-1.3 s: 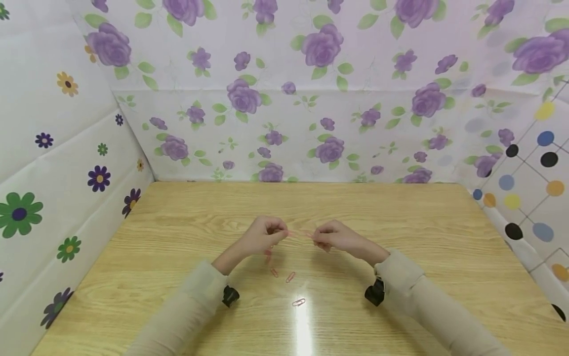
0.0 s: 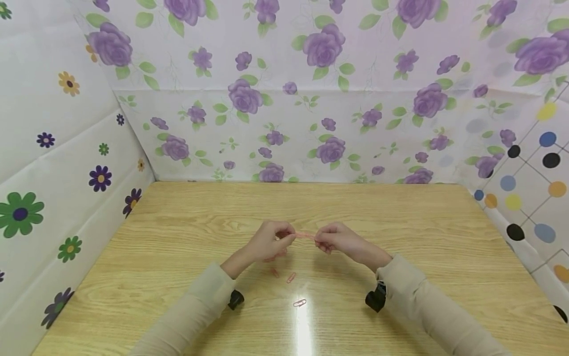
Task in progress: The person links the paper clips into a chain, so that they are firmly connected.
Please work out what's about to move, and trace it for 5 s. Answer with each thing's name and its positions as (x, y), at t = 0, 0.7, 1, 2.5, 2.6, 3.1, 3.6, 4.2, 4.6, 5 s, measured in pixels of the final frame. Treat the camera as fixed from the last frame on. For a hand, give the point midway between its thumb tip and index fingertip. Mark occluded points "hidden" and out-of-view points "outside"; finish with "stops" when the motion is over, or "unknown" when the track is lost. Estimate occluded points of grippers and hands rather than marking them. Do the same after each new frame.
pink paper clip chain: (274, 257) (275, 257) (275, 257) (269, 248) (269, 248) (270, 250) (270, 253) (298, 233) stops
pink paper clip: (310, 235) (308, 237) (308, 238) (287, 217) (287, 217) (290, 221) (294, 227) hidden hidden hidden
pink paper clip: (292, 278) (292, 278) (292, 278) (292, 280) (292, 280) (307, 257) (316, 241) (313, 232) stops
left hand: (292, 236) (297, 235) (298, 237) (279, 218) (279, 218) (283, 222) (288, 229) (299, 231) stops
right hand: (312, 240) (309, 238) (309, 240) (291, 276) (291, 276) (302, 255) (313, 240) (313, 229) stops

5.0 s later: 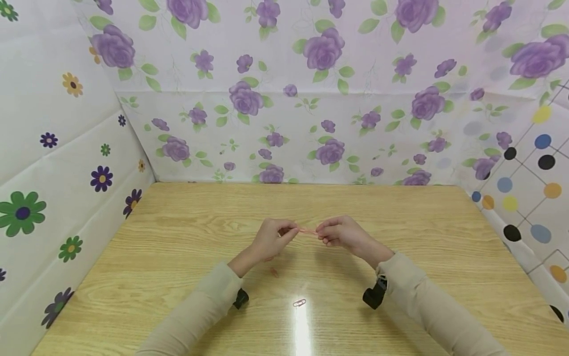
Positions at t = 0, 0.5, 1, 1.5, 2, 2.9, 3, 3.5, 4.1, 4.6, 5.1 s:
pink paper clip chain: (298, 231) (279, 253) (277, 254) (274, 255) (271, 251) (270, 249) (269, 249) (271, 251) (272, 254) stops
pink paper clip: (313, 232) (315, 230) (313, 233) (308, 234) (288, 225) (282, 227) (282, 227) (286, 228) (294, 237) hidden hidden
pink paper clip: (300, 303) (300, 303) (300, 303) (300, 303) (300, 303) (300, 305) (300, 305) (314, 262) (313, 245) (308, 240) (306, 239)
left hand: (296, 230) (297, 230) (301, 231) (297, 231) (282, 227) (275, 227) (275, 227) (278, 229) (287, 237) (290, 237) (291, 238)
right hand: (313, 230) (316, 226) (314, 227) (311, 235) (309, 279) (299, 301) (300, 301) (310, 262) (311, 246) (308, 241) (307, 239)

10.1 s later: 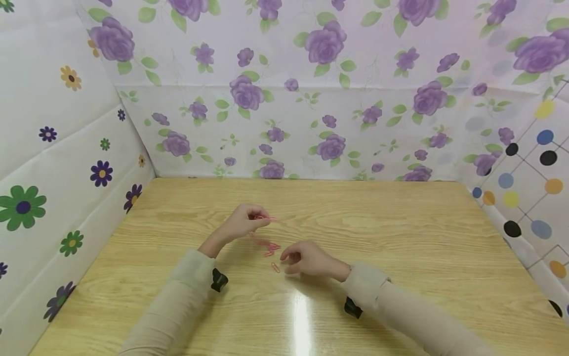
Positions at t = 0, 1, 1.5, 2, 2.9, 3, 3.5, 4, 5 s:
pink paper clip chain: (266, 243) (266, 243) (269, 245) (272, 248) (284, 254) (285, 255) (288, 255) stops
pink paper clip: (274, 220) (276, 220) (286, 225) (296, 230) hidden hidden hidden hidden hidden
pink paper clip: (276, 267) (301, 260) (314, 257) (326, 247) (322, 236) (322, 235) stops
left hand: (268, 221) (271, 221) (280, 227) (289, 233) (305, 238) (306, 237) (309, 236) stops
right hand: (280, 264) (284, 266) (309, 255) (322, 248) (324, 234) (324, 234) stops

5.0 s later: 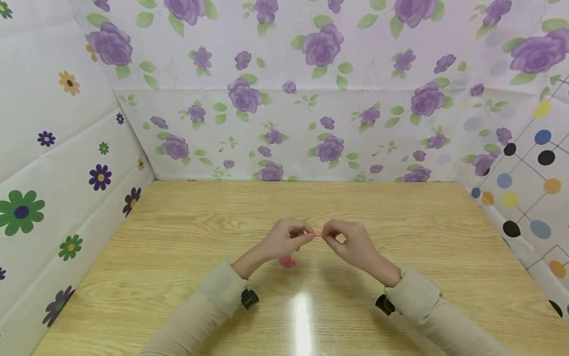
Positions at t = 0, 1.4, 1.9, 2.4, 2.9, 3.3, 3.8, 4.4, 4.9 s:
pink paper clip chain: (288, 259) (267, 244) (264, 243) (267, 244) (289, 258) (307, 262) (317, 257) stops
pink paper clip: (317, 234) (267, 196) (261, 197) (263, 202) hidden hidden hidden hidden hidden
left hand: (310, 235) (263, 198) (257, 201) (259, 206) (276, 221) (291, 235) (306, 240) (309, 239) (303, 237)
right hand: (319, 234) (307, 263) (287, 265) (294, 259) (308, 241) (317, 233) stops

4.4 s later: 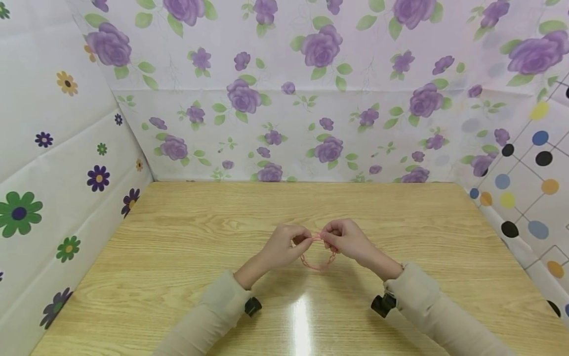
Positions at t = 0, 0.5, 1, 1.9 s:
right hand: (316, 235) (317, 236) (327, 243) (318, 241)

